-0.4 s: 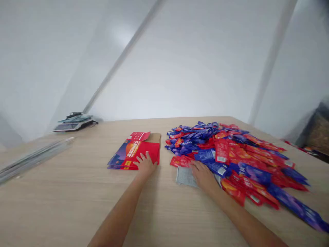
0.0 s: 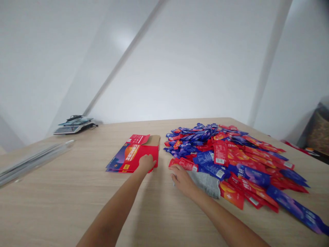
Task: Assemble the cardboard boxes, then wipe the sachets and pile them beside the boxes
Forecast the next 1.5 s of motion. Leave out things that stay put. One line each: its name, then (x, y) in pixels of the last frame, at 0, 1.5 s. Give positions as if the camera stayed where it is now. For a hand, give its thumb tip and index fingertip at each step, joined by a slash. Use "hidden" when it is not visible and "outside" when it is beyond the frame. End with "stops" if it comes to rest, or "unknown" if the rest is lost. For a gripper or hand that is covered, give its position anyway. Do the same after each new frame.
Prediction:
red and blue printed cardboard box: (135, 154) (153, 163)
left hand: (156, 159)/(151, 156) (155, 182)/(156, 175)
right hand: (173, 174)/(168, 168) (179, 182)/(173, 173)

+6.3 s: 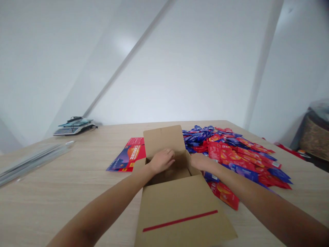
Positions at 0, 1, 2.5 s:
red and blue printed cardboard box: (171, 177) (169, 176) (164, 162)
left hand: (173, 163)/(173, 158) (158, 158)/(157, 153) (150, 169)/(144, 170)

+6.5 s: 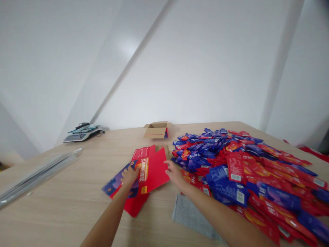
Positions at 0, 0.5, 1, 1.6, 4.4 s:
red and blue printed cardboard box: (140, 174) (167, 157) (178, 173) (183, 177) (185, 191)
right hand: (166, 168)/(163, 160) (203, 143)/(195, 133) (237, 156)/(228, 155) (211, 213)/(194, 184) (216, 196)/(215, 193)

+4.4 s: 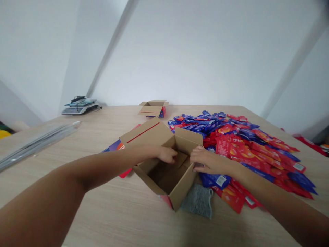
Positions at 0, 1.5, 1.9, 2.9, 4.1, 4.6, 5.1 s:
red and blue printed cardboard box: (167, 165) (161, 151) (152, 160) (129, 106) (140, 110) (140, 111) (143, 113)
right hand: (194, 171)/(194, 168) (176, 176)/(178, 174) (179, 177)/(177, 175) (152, 117)/(151, 113) (154, 116)/(154, 114) (158, 123)/(159, 124) (160, 125)/(156, 123)

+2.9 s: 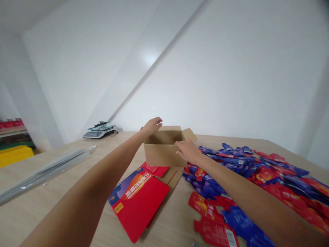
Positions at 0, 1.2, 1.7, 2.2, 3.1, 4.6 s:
red and blue printed cardboard box: (141, 192) (141, 192) (141, 192) (141, 192) (146, 226) (228, 207)
left hand: (161, 124)/(162, 122) (166, 177)/(164, 168) (167, 177)/(164, 169) (167, 177)/(163, 169) (140, 185)/(134, 188) unknown
right hand: (177, 152)/(176, 148) (173, 146)/(172, 144) (177, 155)/(177, 156) (179, 158)/(175, 155) (171, 209)/(169, 207) (226, 198)/(224, 203)

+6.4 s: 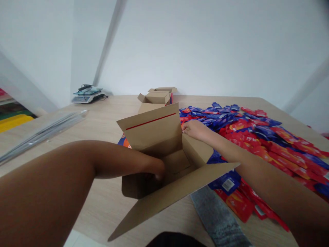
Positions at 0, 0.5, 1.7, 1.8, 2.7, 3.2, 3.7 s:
red and blue printed cardboard box: (167, 165) (166, 164) (169, 113) (157, 115) (144, 116) (146, 115) (145, 111)
right hand: (184, 131)/(183, 133) (185, 133)/(183, 134) (185, 104)/(182, 105) (176, 106)/(173, 106) (160, 108)/(160, 106) (166, 107)/(166, 107) unknown

